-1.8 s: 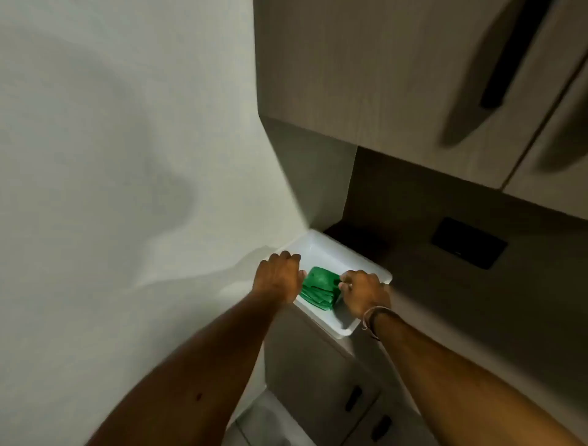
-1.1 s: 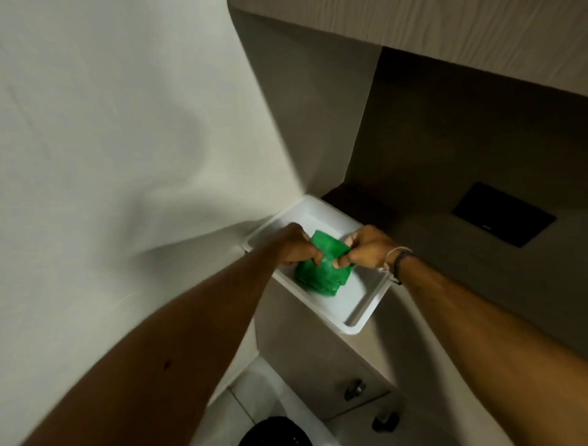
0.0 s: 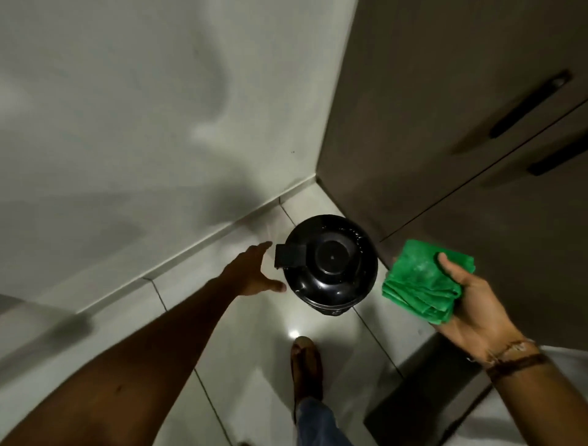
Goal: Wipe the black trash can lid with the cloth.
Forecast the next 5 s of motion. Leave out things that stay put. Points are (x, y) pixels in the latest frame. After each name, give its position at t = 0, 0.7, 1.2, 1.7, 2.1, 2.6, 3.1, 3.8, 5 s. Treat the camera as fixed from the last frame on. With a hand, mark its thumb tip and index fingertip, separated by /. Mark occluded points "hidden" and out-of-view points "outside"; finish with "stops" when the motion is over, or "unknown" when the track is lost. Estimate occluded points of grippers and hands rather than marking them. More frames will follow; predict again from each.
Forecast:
folded green cloth: (425, 280) (351, 225) (308, 231) (314, 288) (363, 271) (334, 221) (329, 285) (315, 266) (351, 297)
left hand: (289, 289)/(268, 242) (297, 291)/(293, 226) (297, 293)/(296, 228) (296, 293)/(294, 227) (297, 293)/(295, 227) stops
right hand: (436, 258)/(408, 255) (347, 234)/(352, 216) (294, 241)/(298, 223) (311, 306)/(302, 279) (353, 274)/(363, 255) (326, 224)/(330, 212) (319, 297)/(322, 271) (307, 278)/(310, 251) (337, 302)/(354, 281)

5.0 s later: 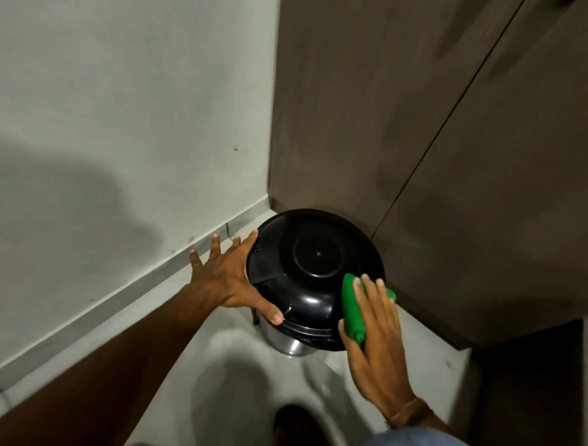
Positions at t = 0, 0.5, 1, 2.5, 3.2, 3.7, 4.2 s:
folded green cloth: (358, 308) (287, 298) (291, 302) (300, 218) (307, 321) (315, 255) (311, 290)
left hand: (279, 318)/(252, 227) (271, 313)/(252, 230) (264, 314)/(254, 231) (269, 311)/(255, 230) (277, 319)/(256, 229) (281, 317)/(257, 229) (283, 318)/(258, 229)
right hand: (341, 319)/(357, 278) (286, 328)/(266, 284) (295, 332)/(269, 294) (288, 224)/(289, 205) (310, 356)/(288, 303) (299, 267)/(301, 233) (301, 315)/(296, 267)

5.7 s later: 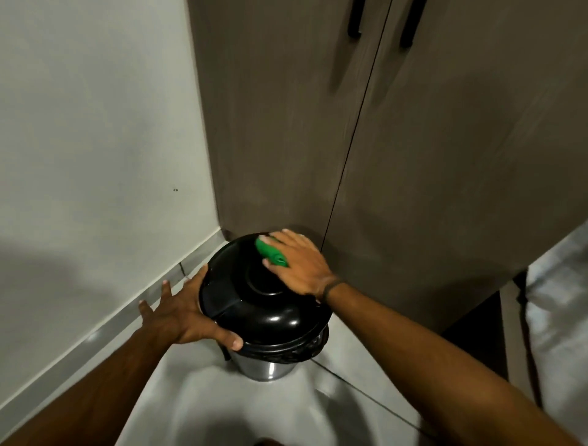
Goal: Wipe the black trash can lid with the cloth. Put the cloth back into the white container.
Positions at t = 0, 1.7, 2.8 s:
folded green cloth: (273, 252) hidden outside
left hand: (238, 343)/(203, 263) (226, 251)/(224, 280) outside
right hand: (265, 261)/(264, 234) (245, 287)/(249, 270) outside

